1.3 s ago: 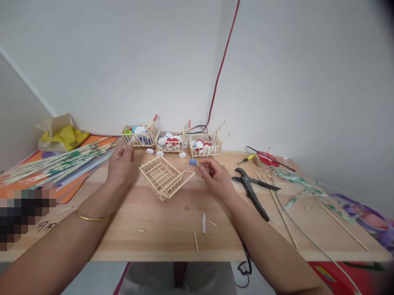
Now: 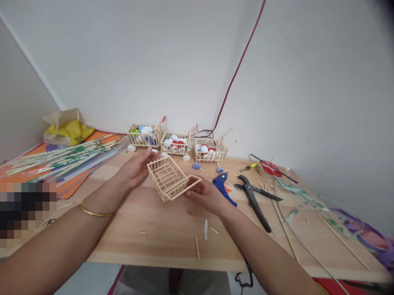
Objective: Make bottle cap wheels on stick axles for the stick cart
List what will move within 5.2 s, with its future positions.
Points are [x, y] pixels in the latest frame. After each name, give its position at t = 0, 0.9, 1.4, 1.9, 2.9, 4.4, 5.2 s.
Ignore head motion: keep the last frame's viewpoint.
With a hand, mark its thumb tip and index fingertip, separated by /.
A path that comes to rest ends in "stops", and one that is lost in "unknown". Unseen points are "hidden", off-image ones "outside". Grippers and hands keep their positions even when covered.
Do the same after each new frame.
empty wooden stick cart: [169, 178] [171, 176] [175, 180] [177, 188] [172, 190] [171, 188] [178, 180]
left hand: [152, 148]/[156, 155] [161, 156]/[161, 159] [164, 162]/[158, 167] [162, 173]/[154, 177] [183, 149]/[178, 152] [186, 157]/[182, 161] [222, 192]/[199, 202]
right hand: [187, 194]/[185, 183] [194, 180]/[190, 175] [196, 175]/[191, 174] [197, 174]/[189, 173] [214, 158]/[210, 156] [194, 160]/[194, 163] [243, 163]/[244, 173]

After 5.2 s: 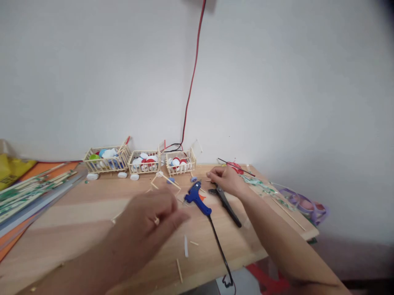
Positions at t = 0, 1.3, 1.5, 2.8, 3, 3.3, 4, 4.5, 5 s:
thin dark paintbrush: [237, 168] [248, 160] [251, 157] [252, 148] [235, 139] [234, 139] [228, 140] [232, 139] [237, 139]
left hand: [186, 213]/[167, 228] [202, 222]/[206, 220] [202, 222]/[206, 221] [201, 225]/[205, 226] [200, 224]/[203, 226] [198, 224]/[201, 225] stops
right hand: [209, 172]/[212, 181] [245, 160]/[245, 161] [247, 159]/[246, 160] [251, 143]/[248, 147] [235, 133]/[231, 139] [227, 135]/[224, 138] [222, 136]/[219, 139] [225, 136]/[222, 140] [229, 135]/[226, 142]

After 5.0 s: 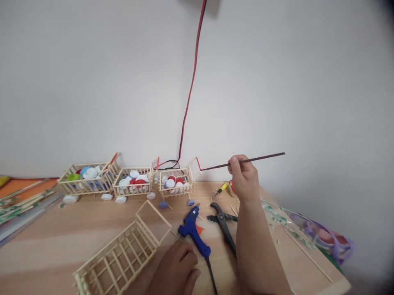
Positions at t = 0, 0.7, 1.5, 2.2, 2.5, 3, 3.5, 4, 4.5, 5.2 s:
thin dark paintbrush: [243, 161] [232, 161] [242, 162] [243, 161] [233, 164] [229, 168] [236, 166] [221, 157] [222, 156] [233, 161]
right hand: [233, 158]/[230, 165] [225, 158]/[220, 159] [235, 158]/[229, 164] [235, 158]/[229, 164] [223, 161]/[219, 163] [215, 165]/[212, 168] [221, 164]/[219, 166] [206, 157]/[209, 159] [208, 155]/[210, 157] [233, 154]/[228, 161]

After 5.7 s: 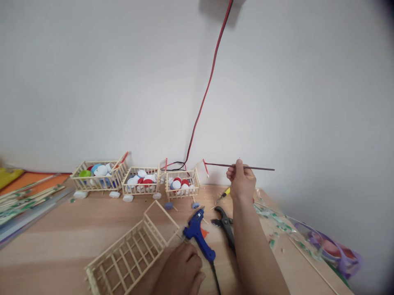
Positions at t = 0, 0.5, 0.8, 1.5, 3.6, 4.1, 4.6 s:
thin dark paintbrush: [239, 166] [241, 167] [243, 168] [221, 146] [196, 149] stops
right hand: [240, 160]/[233, 167] [243, 161]/[237, 169] [248, 160]/[241, 170] [208, 150]/[211, 153] [189, 154]/[198, 156] stops

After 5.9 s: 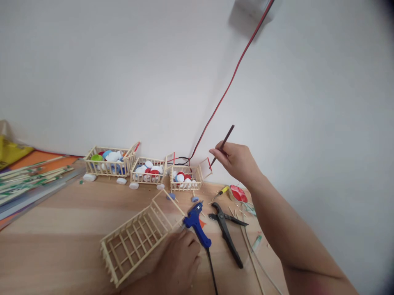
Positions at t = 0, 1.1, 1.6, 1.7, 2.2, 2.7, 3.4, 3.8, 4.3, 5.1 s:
thin dark paintbrush: [222, 146] [222, 146] [255, 188] [252, 194] [238, 196] stops
left hand: [198, 257]/[199, 262] [198, 259]/[200, 263] [199, 258]/[199, 262] [199, 257]/[199, 262] [198, 258]/[199, 263] [200, 257]/[199, 264] [220, 292]/[211, 288] outside [121, 269]/[119, 222] [110, 240]/[132, 214]
right hand: [211, 151]/[216, 157] [213, 150]/[218, 155] [247, 184]/[245, 183] [247, 192]/[244, 189] [236, 199]/[238, 193] [240, 190]/[236, 185] [240, 192]/[236, 199] [184, 232]/[182, 218] [172, 251]/[167, 213] [174, 242]/[170, 217]

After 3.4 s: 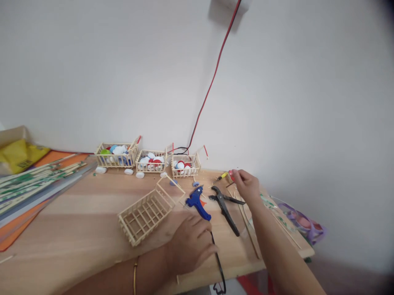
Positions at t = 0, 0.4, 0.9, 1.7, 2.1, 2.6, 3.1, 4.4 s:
empty wooden stick cart: [147, 214] [147, 214] [151, 213] [148, 208] [148, 201] [148, 200] [146, 200] [145, 200]
left hand: [216, 247]/[210, 246] [185, 259]/[186, 243] [137, 236]/[131, 200] [126, 212]/[140, 193] [149, 229]/[155, 226] [153, 232]/[160, 233] [154, 229]/[166, 232] [149, 228]/[162, 233]
right hand: [233, 173]/[232, 180] [186, 207]/[183, 197] [176, 221]/[171, 194] [178, 215]/[173, 197] [185, 204]/[183, 197] [182, 204]/[178, 200] stops

